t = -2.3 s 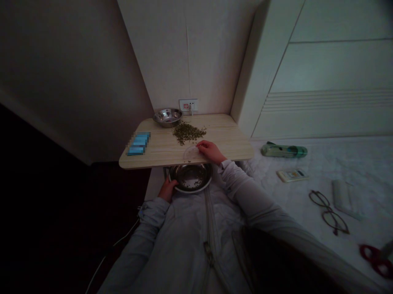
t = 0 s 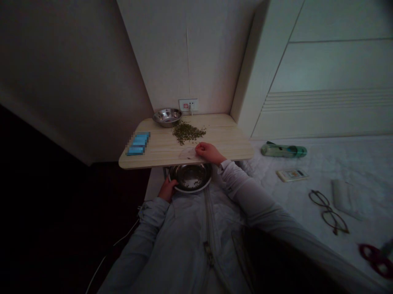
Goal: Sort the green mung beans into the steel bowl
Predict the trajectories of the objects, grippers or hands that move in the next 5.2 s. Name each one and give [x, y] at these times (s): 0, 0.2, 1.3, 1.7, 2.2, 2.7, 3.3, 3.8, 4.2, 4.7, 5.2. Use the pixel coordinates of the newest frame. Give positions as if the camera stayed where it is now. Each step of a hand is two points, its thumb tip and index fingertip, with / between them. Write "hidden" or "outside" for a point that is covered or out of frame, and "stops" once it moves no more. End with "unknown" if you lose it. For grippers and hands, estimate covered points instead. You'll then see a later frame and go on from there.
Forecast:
clear plastic scraper: [187, 153] [191, 149] [197, 149] [197, 152] stops
right hand: [197, 152]/[196, 151] [199, 148]/[198, 148] [206, 146]/[205, 147] [206, 148]/[204, 148] stops

